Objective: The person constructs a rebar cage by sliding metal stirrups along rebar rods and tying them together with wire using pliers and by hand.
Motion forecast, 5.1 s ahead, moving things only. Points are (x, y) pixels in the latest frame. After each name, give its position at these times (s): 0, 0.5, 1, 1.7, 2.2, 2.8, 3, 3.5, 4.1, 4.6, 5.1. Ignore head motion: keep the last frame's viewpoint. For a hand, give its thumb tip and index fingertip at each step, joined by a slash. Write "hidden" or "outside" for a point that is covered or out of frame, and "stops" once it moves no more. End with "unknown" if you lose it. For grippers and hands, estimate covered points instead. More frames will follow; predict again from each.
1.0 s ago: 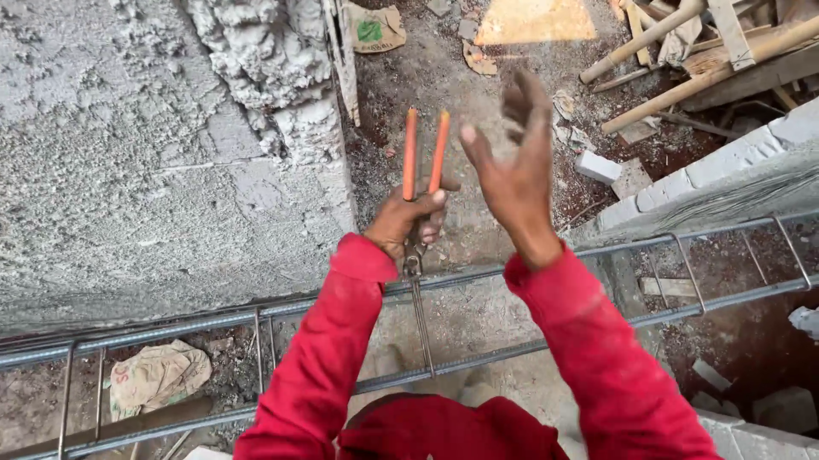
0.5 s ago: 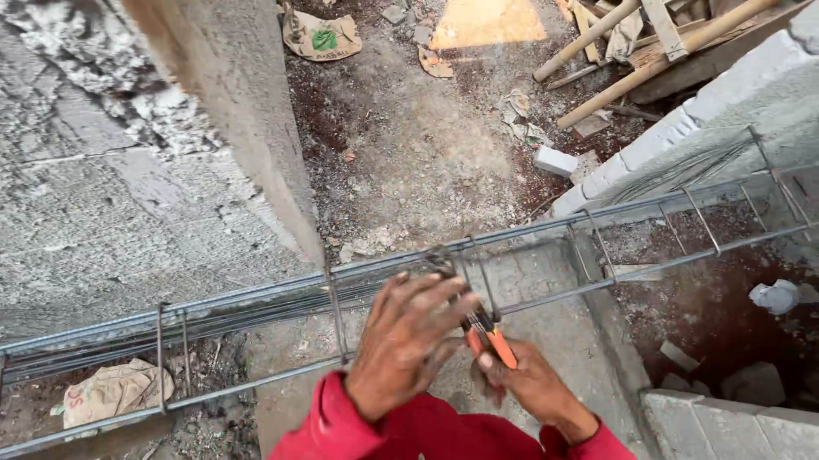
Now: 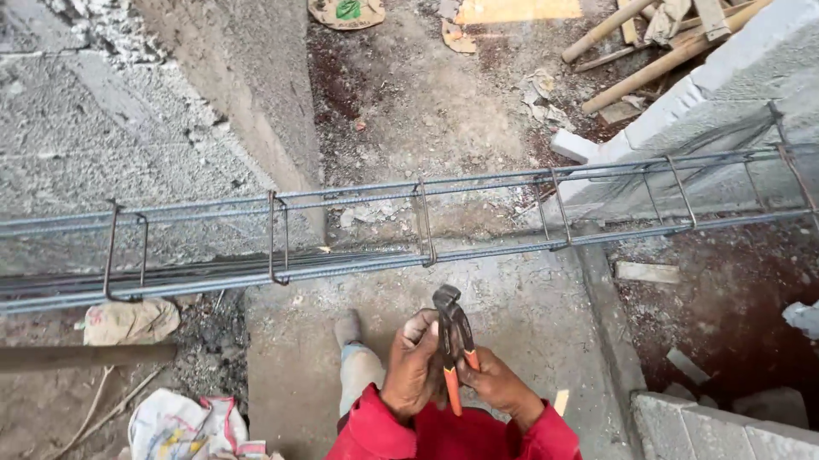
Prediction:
orange-handled pliers: (454, 342) (474, 317) (524, 209) (464, 259) (454, 269) (523, 267) (553, 272) (552, 289) (622, 286) (600, 291) (667, 198)
long steel rebar cage: (416, 227) (416, 227) (416, 227) (425, 217) (409, 215) (382, 208) (382, 208) (376, 217) (361, 225) (347, 232) (383, 219)
short piece of tie wire: hidden hidden (385, 191) (415, 174) hidden hidden hidden hidden hidden hidden (388, 218)
left hand: (436, 327)/(447, 324) (325, 305)/(330, 305) (388, 214)/(381, 203) (417, 190)/(413, 179) (410, 187)/(400, 180) (367, 191)/(350, 183) (443, 183)/(428, 169) (481, 187)/(470, 172) (444, 198)/(436, 177) (434, 199)/(423, 182) (388, 235)/(387, 229)
right hand: (460, 365)/(444, 367) (483, 342)/(470, 322) (515, 243)/(516, 215) (456, 270)/(456, 276) (448, 277)/(447, 287) (507, 278)/(501, 277) (542, 279)/(536, 280) (547, 295)/(542, 300) (614, 289)/(602, 295) (597, 300)/(588, 301) (631, 209)/(638, 188)

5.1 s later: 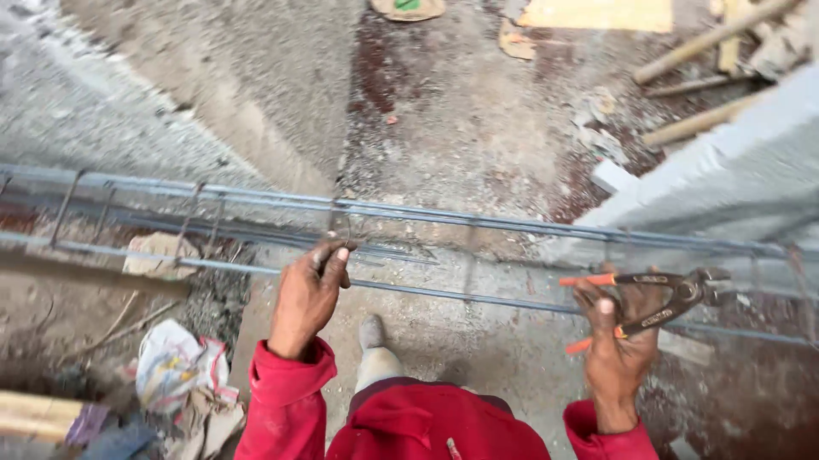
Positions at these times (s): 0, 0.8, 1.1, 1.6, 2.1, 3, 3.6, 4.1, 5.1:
orange-handled pliers: (646, 304) (592, 298) stops
long steel rebar cage: (335, 243) (335, 243) (363, 248) (343, 243) (349, 248) (344, 229) (350, 232) (354, 240) (386, 225)
short piece of tie wire: (351, 233) (349, 222) (379, 233) (381, 223) (388, 221) (385, 206) (387, 208) (386, 224) (418, 211)
left hand: (342, 250)/(349, 242) (341, 239)/(342, 241) (371, 254)/(372, 250) (369, 230)/(377, 234) (373, 228)/(376, 241) (380, 216)/(379, 229) (382, 217)/(379, 229) (386, 226)/(381, 234) (419, 222)/(413, 219)
right hand: (609, 301)/(634, 277) (593, 328)/(620, 320) (399, 213)/(388, 194) (387, 229)/(388, 215) (390, 212)/(389, 206) (398, 192)/(398, 196) (400, 186)/(397, 190) (416, 255)/(402, 247) (431, 216)/(436, 214)

